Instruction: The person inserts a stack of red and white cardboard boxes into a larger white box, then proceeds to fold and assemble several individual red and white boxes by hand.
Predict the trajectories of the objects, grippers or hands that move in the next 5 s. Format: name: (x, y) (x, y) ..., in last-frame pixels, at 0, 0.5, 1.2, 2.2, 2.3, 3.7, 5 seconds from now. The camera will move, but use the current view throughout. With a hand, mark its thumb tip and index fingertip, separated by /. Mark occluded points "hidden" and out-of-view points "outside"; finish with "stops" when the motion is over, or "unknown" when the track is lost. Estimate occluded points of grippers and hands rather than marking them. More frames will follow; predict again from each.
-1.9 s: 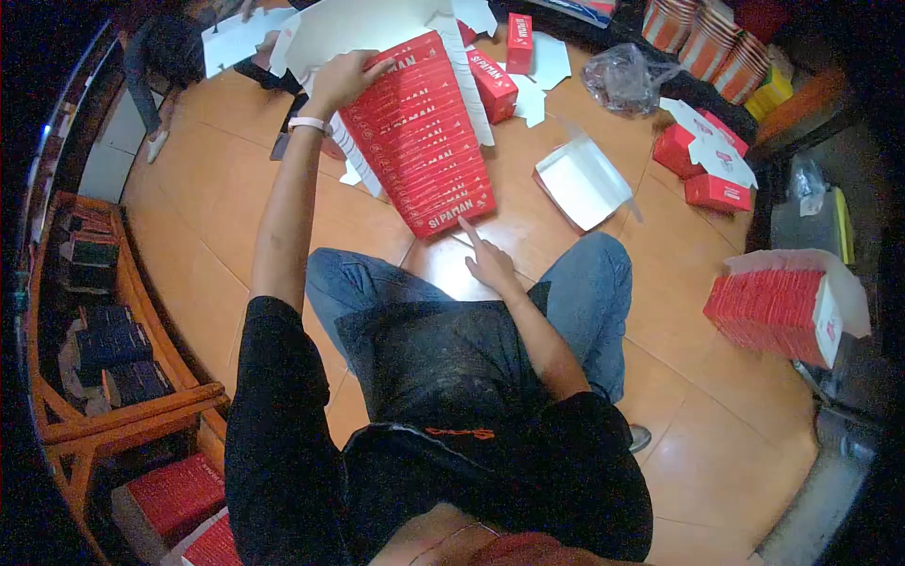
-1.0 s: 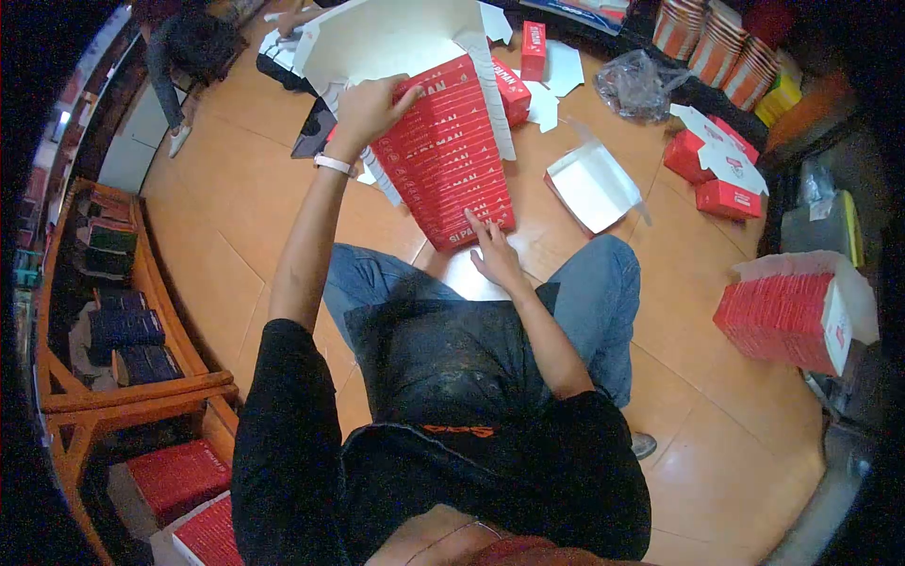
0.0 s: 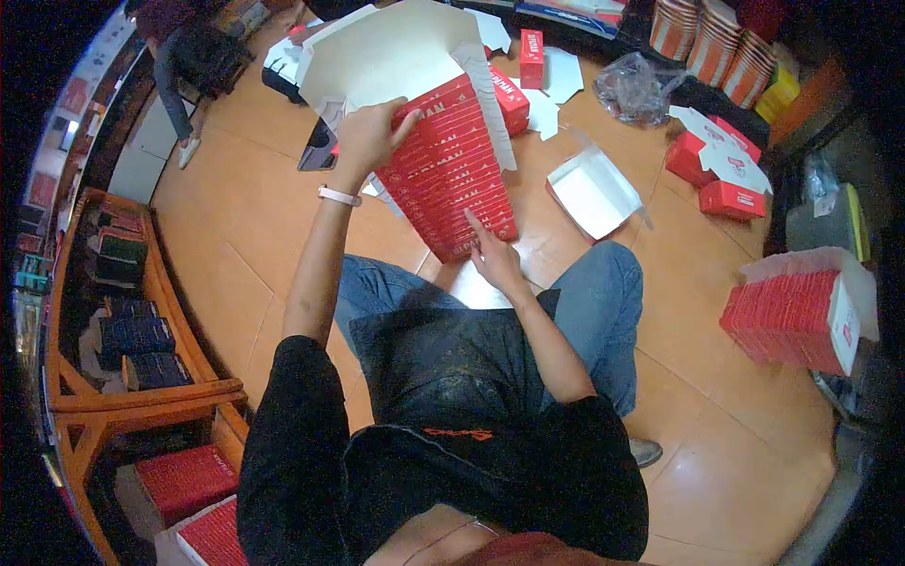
right hand: (474, 247)/(473, 208) (477, 242)/(473, 200) (474, 241)/(470, 204) (495, 221)/(542, 183) (490, 232)/(539, 189) (494, 213)/(541, 181) (486, 220)/(481, 196)

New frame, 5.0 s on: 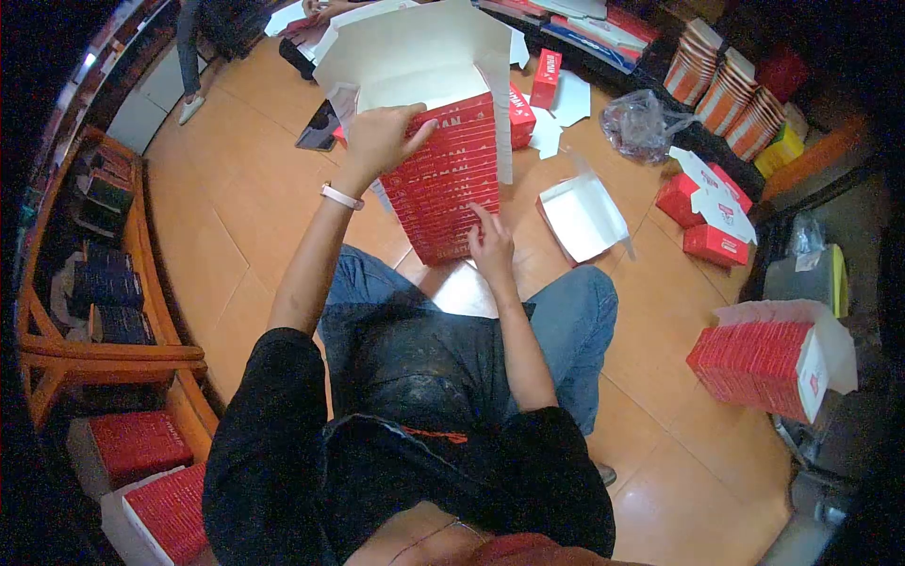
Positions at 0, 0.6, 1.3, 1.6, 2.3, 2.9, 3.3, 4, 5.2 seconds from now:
tall stack of nested red and white boxes: (438, 158) (437, 158) (438, 158) (438, 157) (430, 160) (424, 163) (421, 163) (415, 163) (436, 184)
left hand: (434, 127)/(422, 116) (433, 127)/(421, 117) (436, 124)/(420, 120) (434, 123)/(418, 118) (433, 130)/(418, 124) (432, 118)/(416, 127) (430, 118)/(418, 126) (429, 117)/(414, 128) (357, 165)/(360, 135)
right hand: (475, 227)/(475, 203) (468, 230)/(474, 194) (460, 227)/(471, 187) (456, 221)/(469, 180) (453, 217)/(463, 173) (450, 206)/(463, 154) (448, 202)/(465, 151) (447, 181)/(463, 132) (595, 244)/(625, 238)

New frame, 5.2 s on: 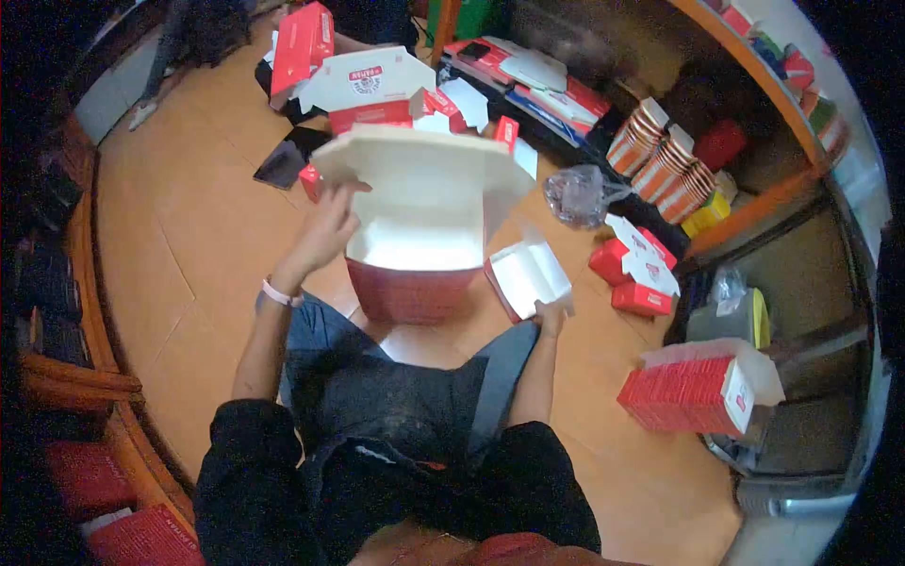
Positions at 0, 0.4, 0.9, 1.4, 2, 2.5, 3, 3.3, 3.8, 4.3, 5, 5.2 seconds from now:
tall stack of nested red and white boxes: (417, 248) (411, 239) (425, 274) (414, 276) (390, 281) (408, 281) (430, 276) (442, 276) (466, 261) (443, 241) (476, 236) (470, 234)
red and white cardboard box: (529, 277) (607, 251) (452, 156) (441, 185) (426, 202) (444, 196) (463, 206) (472, 209) (476, 215) hidden hidden hidden
red and white cardboard box: (645, 286) (645, 286) (645, 286) (645, 286) (645, 286) (645, 286) (645, 286) (645, 286) (645, 286) (654, 284) (620, 329) (621, 330)
left hand: (347, 219)/(353, 190) (356, 214)/(357, 181) (379, 223)/(354, 185) (378, 220)/(364, 193) (385, 243)/(371, 195) (386, 239)/(374, 201) (395, 208)/(384, 206) (397, 207)/(392, 201) (422, 242)/(410, 201) (360, 258)/(357, 237) (415, 236)/(404, 182) (413, 221)/(408, 162)
right hand: (534, 302)/(560, 296) (583, 262)/(592, 254) (494, 197)/(505, 162) (369, 235)/(394, 165) (391, 224)/(394, 155) (389, 216)/(383, 171) (418, 239)/(408, 182) (414, 245)/(402, 189) (547, 201)/(565, 192) (627, 283)/(649, 314) (634, 339)/(637, 345) (646, 285)/(649, 276)

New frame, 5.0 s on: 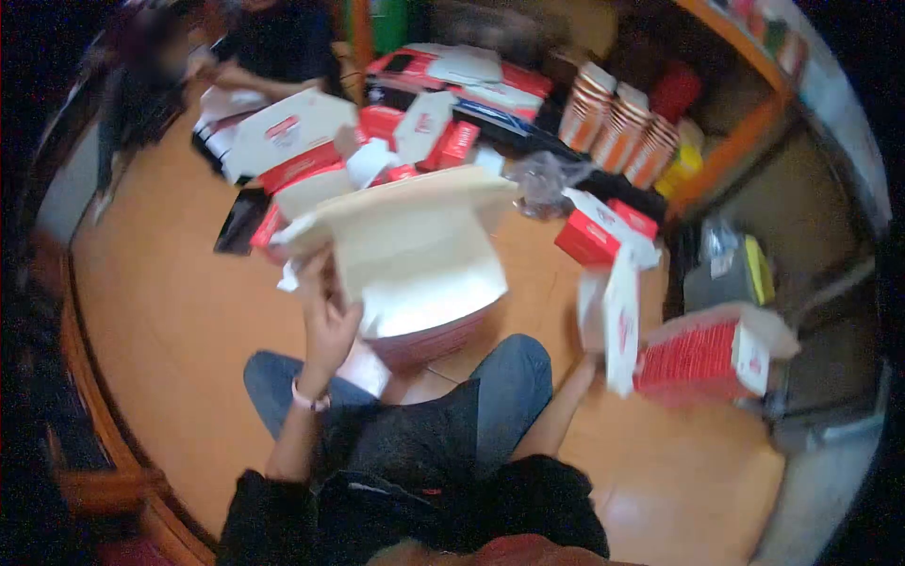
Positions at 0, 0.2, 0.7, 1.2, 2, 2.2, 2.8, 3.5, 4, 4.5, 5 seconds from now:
tall stack of nested red and white boxes: (417, 283) (404, 289) (374, 344) (370, 353) (386, 337) (408, 329) (438, 290) (411, 288) (422, 284) (385, 342) (373, 347)
red and white cardboard box: (611, 318) (607, 331) (431, 222) (382, 253) (413, 244) (422, 247) (424, 248) hidden hidden hidden hidden
red and white cardboard box: (601, 231) (601, 231) (601, 231) (601, 231) (601, 231) (601, 231) (601, 231) (588, 235) (624, 237) (430, 215) (438, 235)
left hand: (355, 300)/(326, 249) (344, 290)/(319, 231) (333, 288)/(301, 246) (347, 288)/(321, 256) (350, 257)/(341, 242) (346, 267)/(332, 244) (353, 288)/(359, 254) (331, 290)/(324, 265) (357, 286)/(331, 222) (362, 287)/(321, 220) (356, 276)/(329, 237)
right hand: (628, 325)/(633, 329) (624, 278)/(626, 266) (482, 192)/(499, 190) (353, 300)/(357, 258) (363, 298)/(370, 268) (401, 254)/(420, 242) (485, 221)/(483, 210) (594, 262)/(603, 257) (697, 242)/(700, 212) (352, 255)/(345, 188) (366, 285)/(363, 236)

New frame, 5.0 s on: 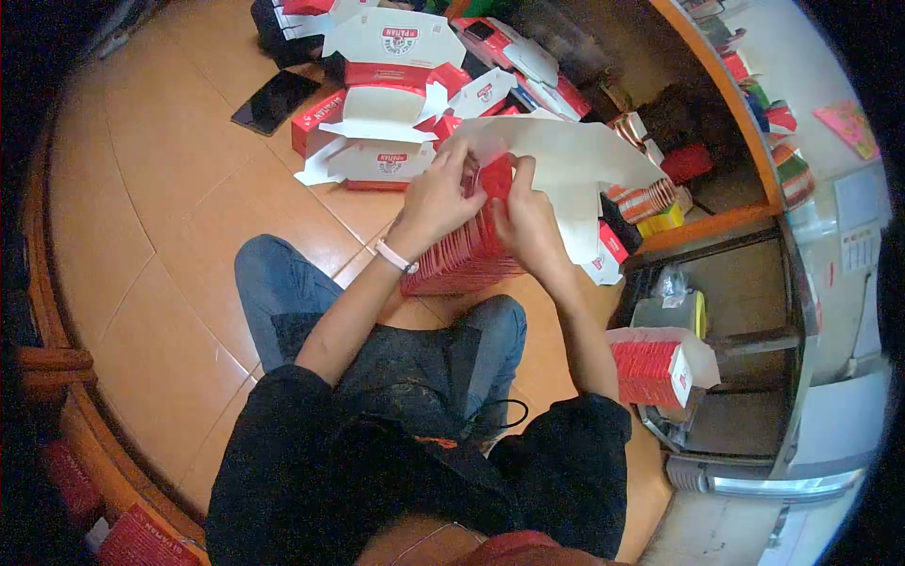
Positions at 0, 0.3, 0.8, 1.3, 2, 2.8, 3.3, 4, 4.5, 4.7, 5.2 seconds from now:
tall stack of nested red and white boxes: (474, 252) (481, 255) (520, 247) (526, 237) (534, 247) (530, 236) (523, 244) (531, 228) (541, 231) (541, 228) (529, 225)
red and white cardboard box: (544, 191) (548, 193) (538, 199) (525, 196) (543, 199) (540, 179) (527, 192) (525, 194) (526, 202) (526, 198) hidden
left hand: (482, 190)/(473, 149) (477, 177)/(473, 151) (504, 202)/(491, 159) (500, 199)/(521, 151) (537, 170)/(532, 151) (548, 143)/(545, 112) (508, 157)/(526, 117) (493, 204)/(532, 176) (493, 205)/(538, 188) (496, 204)/(538, 188) (503, 201)/(515, 169)
right hand: (500, 200)/(519, 165) (495, 193)/(509, 163) (595, 198)/(597, 187) (580, 215)/(583, 201) (616, 195)/(619, 196) (597, 184)/(597, 172) (591, 211)/(597, 191) (566, 251)/(570, 195) (564, 257)/(563, 209) (560, 253)/(557, 209) (575, 221)/(603, 214)

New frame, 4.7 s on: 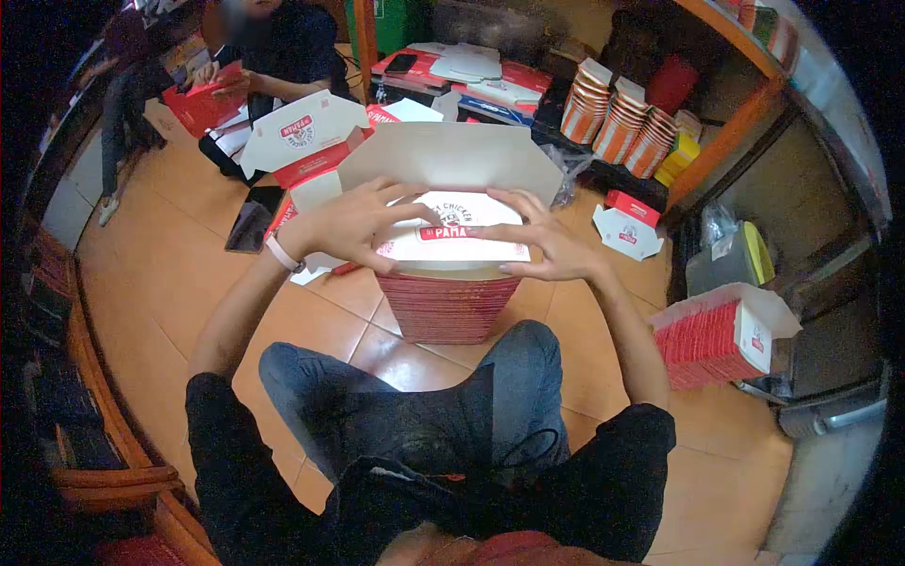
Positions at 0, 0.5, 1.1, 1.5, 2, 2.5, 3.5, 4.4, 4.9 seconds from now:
tall stack of nested red and white boxes: (450, 269) (452, 264) (522, 238) (670, 394) (710, 394) (708, 386) (698, 388) stops
red and white cardboard box: (628, 225) (628, 225) (628, 225) (628, 225) (628, 225) (628, 225) (625, 213) (425, 324) (452, 331)
left hand: (393, 266)/(435, 223) (398, 259)/(407, 215) (491, 296)/(486, 276) (599, 388)/(617, 363) (585, 453)/(616, 425) (499, 356)/(506, 314) (389, 328)/(385, 313) (276, 188)/(238, 183) (272, 133)/(273, 113)
right hand: (503, 279)/(476, 232) (526, 226)/(565, 197) (595, 207)/(603, 197) (718, 411)/(720, 404) (763, 416)/(762, 418) (683, 407)/(690, 416) (595, 220)/(609, 213) (433, 311)/(435, 293) (480, 318)/(487, 300)

